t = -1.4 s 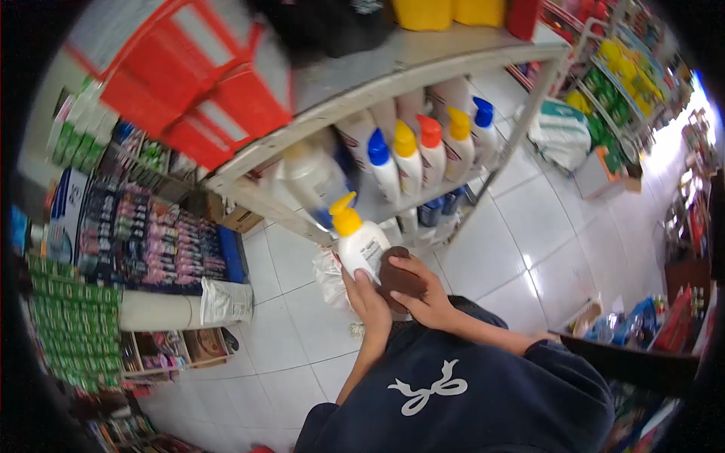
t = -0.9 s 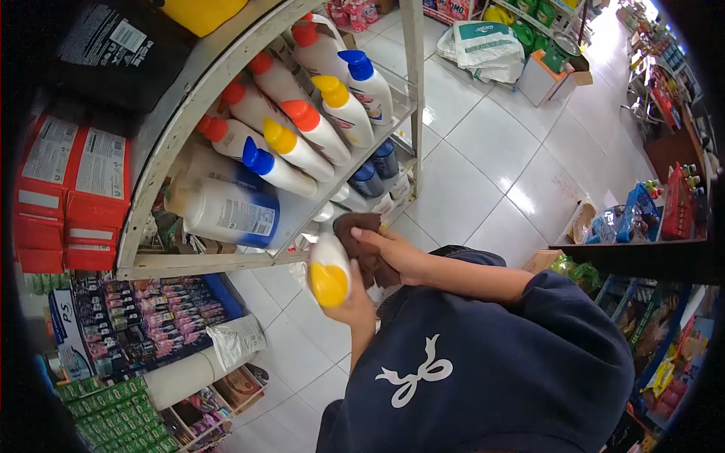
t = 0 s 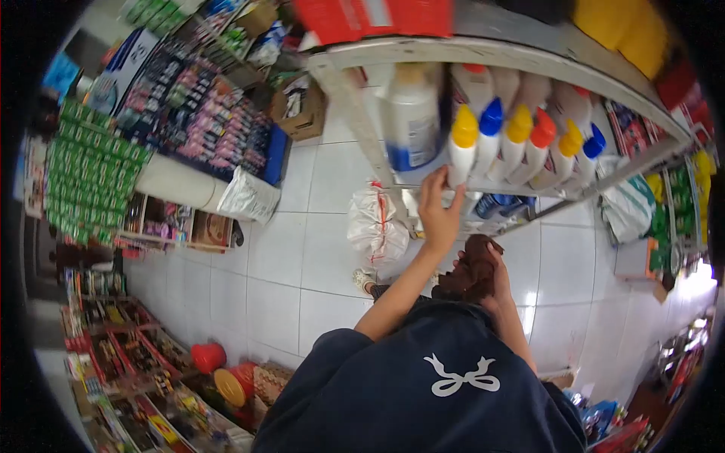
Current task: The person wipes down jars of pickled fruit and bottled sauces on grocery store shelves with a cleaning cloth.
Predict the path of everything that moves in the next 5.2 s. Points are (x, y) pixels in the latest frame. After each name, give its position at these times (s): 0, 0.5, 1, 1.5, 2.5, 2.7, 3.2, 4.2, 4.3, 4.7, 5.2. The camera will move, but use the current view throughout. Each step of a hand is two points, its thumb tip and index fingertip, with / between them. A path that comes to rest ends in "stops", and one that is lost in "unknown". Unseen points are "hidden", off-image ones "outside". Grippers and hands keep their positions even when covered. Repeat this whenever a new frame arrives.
white pump bottle with yellow cap: (462, 148) (445, 141) (445, 141) hidden hidden hidden hidden hidden hidden hidden hidden
brown cleaning cloth: (471, 273) (423, 290) (288, 285) (227, 352) (147, 345) (142, 344) (137, 332) (116, 239) (114, 226) (117, 189) (126, 151)
left hand: (461, 188)/(445, 169) (413, 231)/(378, 209) (288, 295)/(295, 295) (234, 373)/(240, 368) (138, 347)/(139, 346) (135, 345)/(137, 346) (138, 333)/(140, 333) (122, 240)/(123, 235) (117, 228)/(118, 223) (111, 188)/(112, 184) (125, 149)/(126, 147)
right hand: (491, 244)/(467, 248) (413, 256)/(403, 258) (274, 270)/(276, 281) (214, 346)/(221, 346) (151, 340)/(154, 341) (146, 341)/(150, 342) (130, 330)/(136, 327) (106, 234)/(110, 234) (108, 222)/(111, 223) (121, 192)/(123, 190) (126, 154)/(129, 149)

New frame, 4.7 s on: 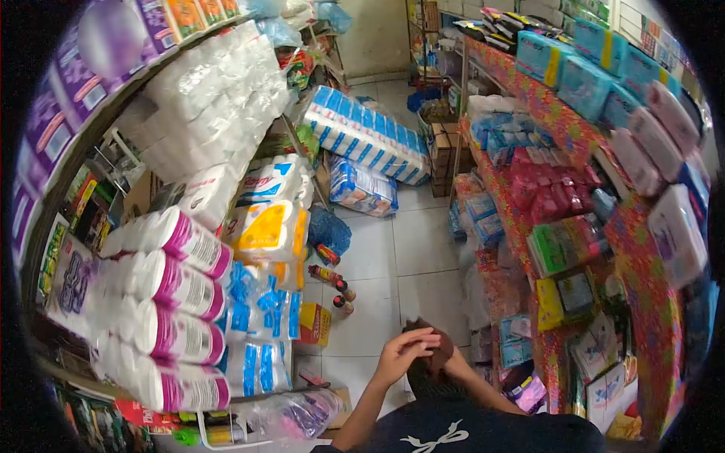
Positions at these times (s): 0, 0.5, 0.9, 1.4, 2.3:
brown cleaning cloth: (435, 345) (385, 208) (404, 149) (431, 118) (447, 94)
left hand: (425, 347)/(432, 330) (382, 198)/(379, 195) (400, 138)/(397, 141) (382, 10)/outside (430, 11)/(430, 3)
right hand: (428, 353)/(424, 342) (392, 219)/(389, 206) (404, 155)/(406, 153) (436, 115)/(434, 119) (457, 92)/(454, 95)

